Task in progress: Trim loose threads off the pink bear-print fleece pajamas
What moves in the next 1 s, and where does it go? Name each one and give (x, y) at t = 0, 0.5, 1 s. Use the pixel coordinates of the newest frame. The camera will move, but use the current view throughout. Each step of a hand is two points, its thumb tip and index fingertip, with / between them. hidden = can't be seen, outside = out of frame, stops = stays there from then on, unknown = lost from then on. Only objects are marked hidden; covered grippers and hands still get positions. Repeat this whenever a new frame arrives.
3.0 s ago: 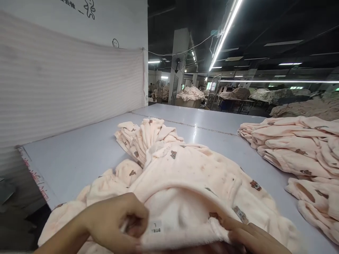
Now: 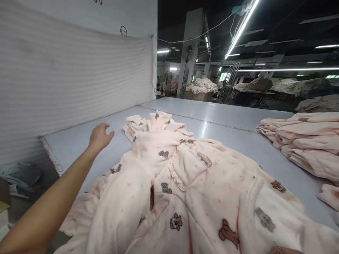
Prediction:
left hand: (117, 127)/(116, 128) outside (205, 184)/(206, 173)

